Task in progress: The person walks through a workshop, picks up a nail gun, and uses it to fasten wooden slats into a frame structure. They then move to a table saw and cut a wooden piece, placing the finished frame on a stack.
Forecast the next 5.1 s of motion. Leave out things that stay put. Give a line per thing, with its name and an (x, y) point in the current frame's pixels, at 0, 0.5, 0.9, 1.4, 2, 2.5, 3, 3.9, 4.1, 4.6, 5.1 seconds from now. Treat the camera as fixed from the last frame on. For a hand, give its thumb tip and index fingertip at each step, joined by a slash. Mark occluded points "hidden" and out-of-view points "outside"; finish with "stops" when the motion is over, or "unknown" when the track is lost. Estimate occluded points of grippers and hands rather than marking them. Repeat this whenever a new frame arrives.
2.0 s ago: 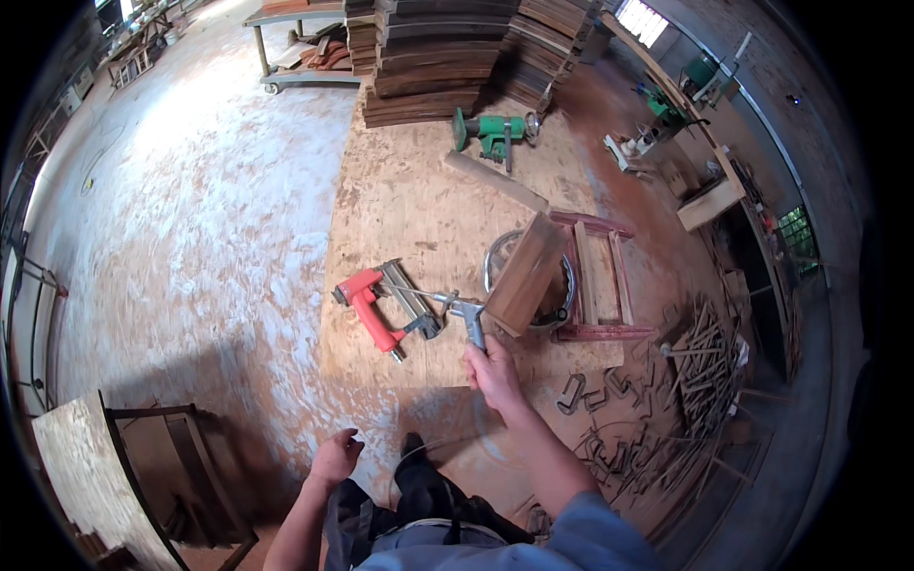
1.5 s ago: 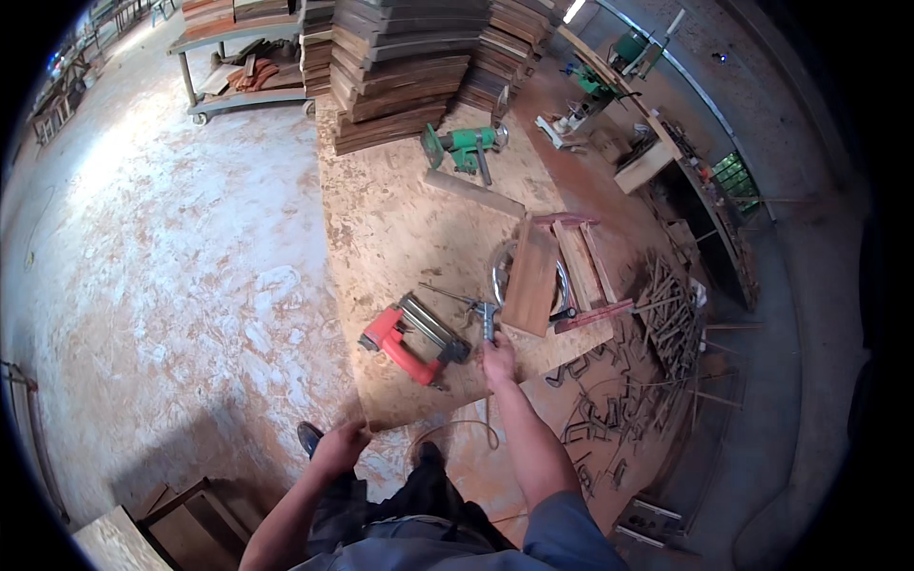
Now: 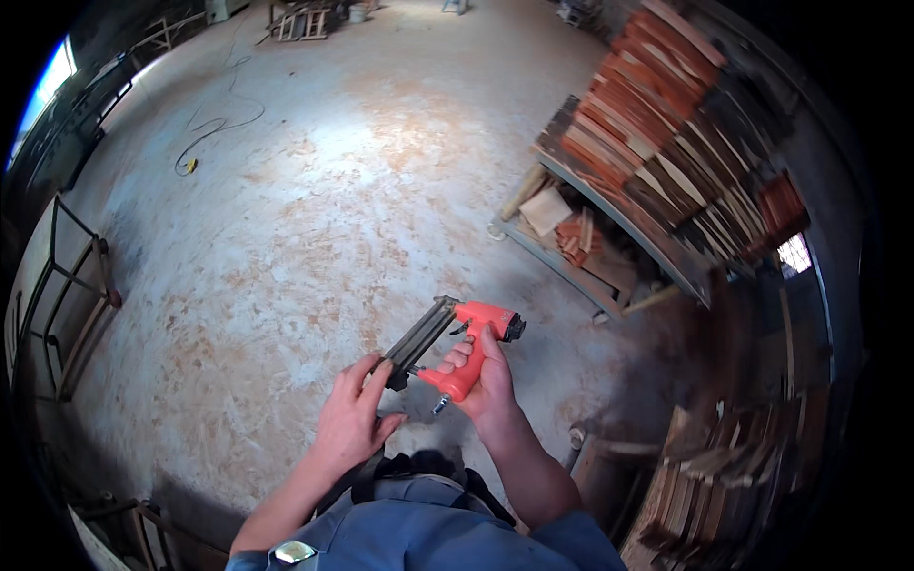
red pneumatic nail gun: (454, 347) (404, 121) (395, 39) (405, 11) outside outside outside outside outside outside outside
left hand: (394, 415)/(386, 366) (350, 160)/(357, 139) (357, 59)/(365, 50) (365, 13)/(372, 22) outside/(377, 1) outside (340, 25)/(339, 28) outside (355, 2)/(354, 4) outside outside
right hand: (491, 324)/(475, 337) (425, 134)/(412, 136) (415, 55)/(407, 54) (421, 15)/(414, 15) outside outside outside outside outside outside outside

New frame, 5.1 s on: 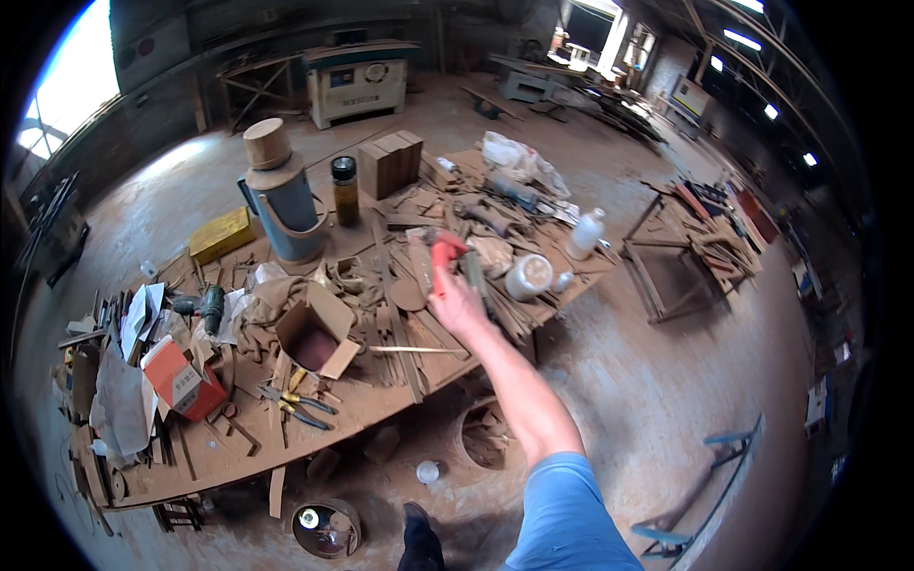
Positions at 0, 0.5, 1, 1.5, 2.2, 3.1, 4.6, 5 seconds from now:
red pneumatic nail gun: (451, 263) (472, 242) (404, 257) hidden hidden hidden hidden hidden
right hand: (435, 297)/(442, 266) (466, 265)/(464, 247) (402, 206)/(400, 196) (237, 569)/(224, 552) outside unknown

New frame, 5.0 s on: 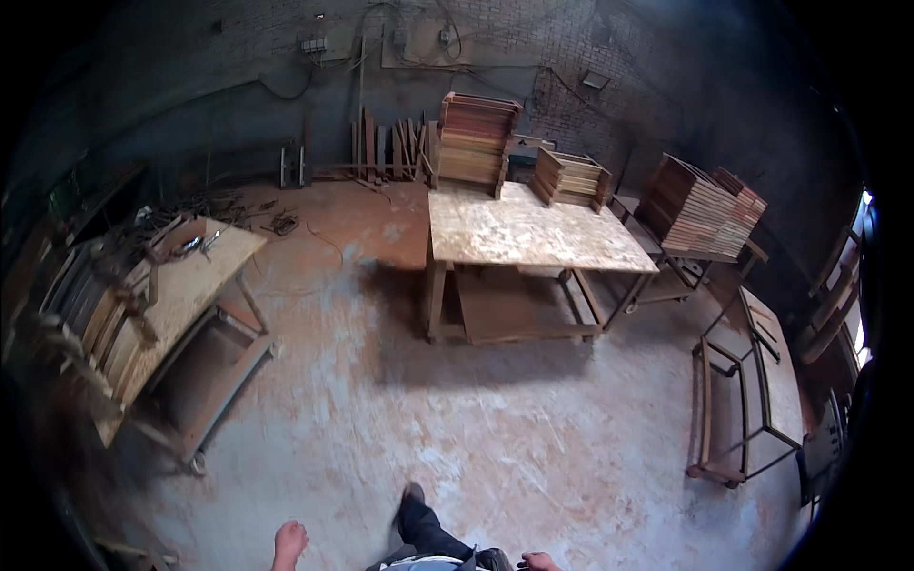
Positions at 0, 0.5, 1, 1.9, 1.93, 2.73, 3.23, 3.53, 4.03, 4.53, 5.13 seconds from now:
left hand: (307, 531)/(311, 534) (312, 428)/(311, 433) (299, 258)/(300, 258) (348, 170)/(348, 170) (351, 167)/(351, 167) (433, 143)/(432, 143) (488, 140)/(488, 141) (523, 148)/(522, 150) (584, 162)/(582, 164) (595, 176)/(593, 177) (631, 208)/(631, 213)
right hand: (526, 556)/(524, 560) (440, 334)/(438, 340) (401, 237)/(401, 243) (424, 171)/(423, 176) (427, 170)/(426, 175) (476, 135)/(476, 139) (516, 138)/(516, 141) (543, 144)/(543, 148) (564, 161)/(563, 163) (582, 179)/(582, 180) (572, 180)/(574, 180)

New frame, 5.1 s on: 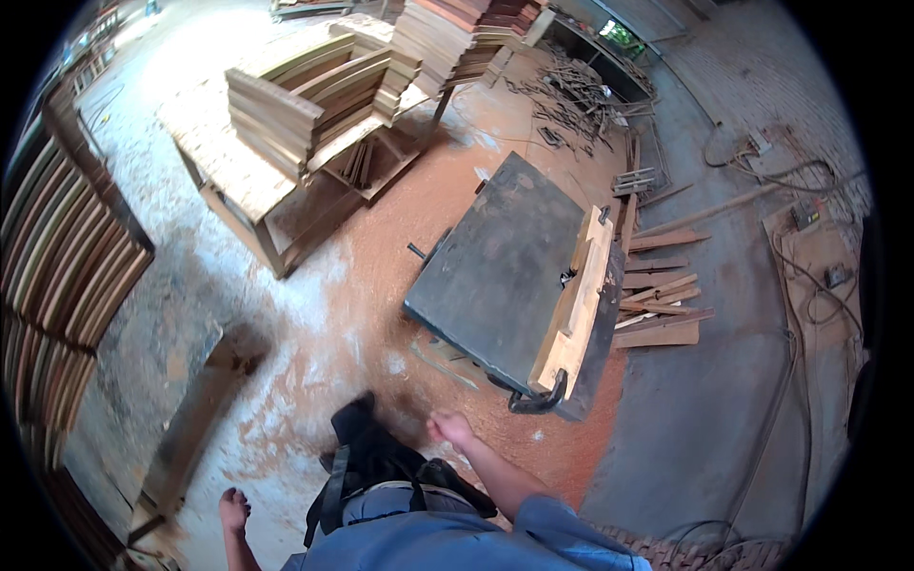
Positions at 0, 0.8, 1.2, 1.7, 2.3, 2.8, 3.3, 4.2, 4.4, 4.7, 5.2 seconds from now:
wooden frame with two crossbars and a drilled rail: (326, 73) (326, 73) (326, 73) (326, 73) (326, 73) (322, 91) (410, 41) (463, 299) (474, 300) (482, 302) (480, 296)
left hand: (238, 493)/(236, 488) (443, 200)/(440, 211) (468, 182)/(472, 191) (457, 193)/(457, 200) (428, 79)/(424, 75) (300, 75)/(287, 73) (376, 35)/(371, 39) (431, 318)/(428, 328) (451, 284)/(458, 267) (477, 295)/(494, 285) (486, 284)/(502, 278)
right hand: (431, 412)/(429, 422) (424, 520)/(416, 521) (364, 514)/(357, 518) (323, 498)/(317, 500) (432, 445)/(423, 444) (417, 432)/(403, 434) (400, 297)/(417, 283) (485, 380)/(491, 388) (492, 385)/(506, 392) (480, 358)/(492, 360) (493, 317)/(494, 329)

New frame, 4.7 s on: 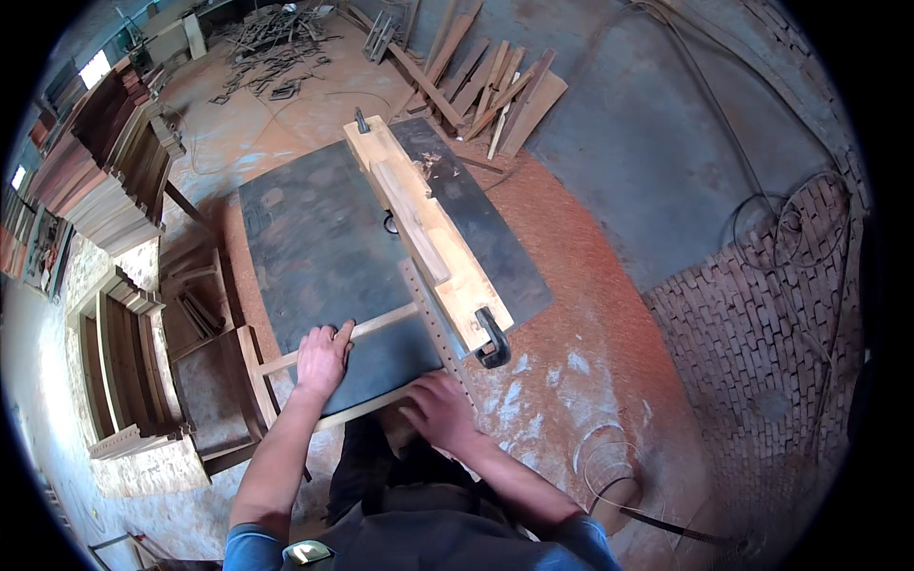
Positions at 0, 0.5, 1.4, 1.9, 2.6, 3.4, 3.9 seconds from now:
wooden frame with two crossbars and a drilled rail: (357, 354) (353, 343) (347, 324) (343, 313) (337, 297) (329, 279) (325, 266)
left hand: (351, 346)/(350, 322) (346, 325)/(349, 304) (355, 298)/(365, 279) (352, 290)/(360, 271) (346, 277)/(354, 257) (340, 260)/(347, 242) (334, 246)/(341, 229)
right hand: (407, 403)/(417, 393) (380, 348)/(393, 353) (368, 329)/(384, 336) (363, 318)/(380, 326) (356, 304)/(373, 312) (348, 287)/(362, 294) (340, 272)/(354, 279)

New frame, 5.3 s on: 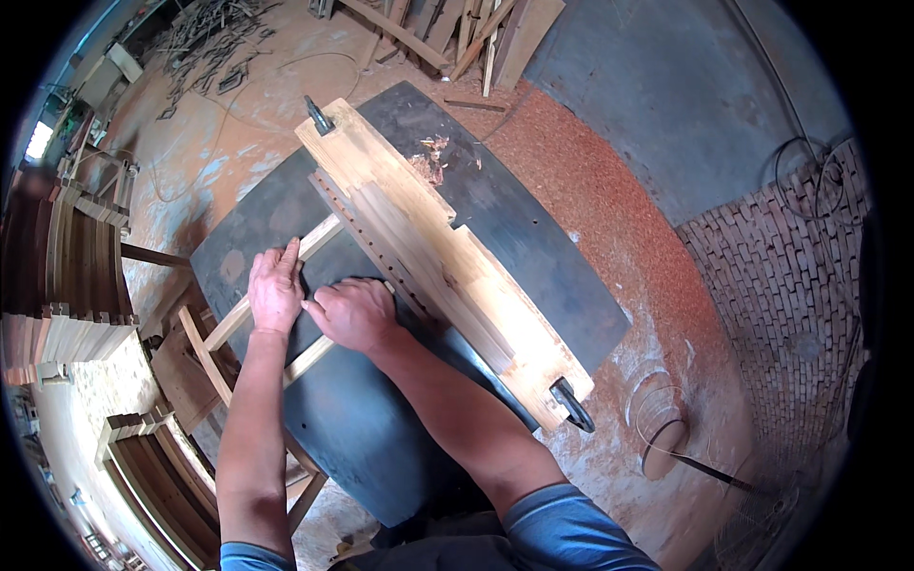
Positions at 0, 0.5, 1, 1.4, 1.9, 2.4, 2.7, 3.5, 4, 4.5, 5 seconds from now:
wooden frame with two crossbars and a drilled rail: (294, 301) (288, 288) (279, 273) (275, 268) (264, 255) (255, 259) (180, 275) (371, 462) (399, 440) (404, 451) (393, 431)
left hand: (296, 264)/(298, 242) (286, 251)/(289, 229) (278, 239)/(281, 216) (274, 231)/(277, 209) (265, 220)/(267, 199) (275, 305)/(259, 300) (198, 366)/(190, 358) (290, 527)/(315, 516) (345, 500)/(354, 499) (395, 439)/(383, 417) (392, 398)/(388, 377)
right hand: (311, 304)/(331, 306) (300, 291)/(319, 291) (290, 276)/(310, 277) (284, 268)/(305, 270) (273, 254)/(293, 255) (271, 314)/(283, 312) (280, 450)/(278, 417) (439, 483)/(442, 479) (437, 464)/(450, 457) (433, 446)/(448, 446) (420, 434)/(436, 437)

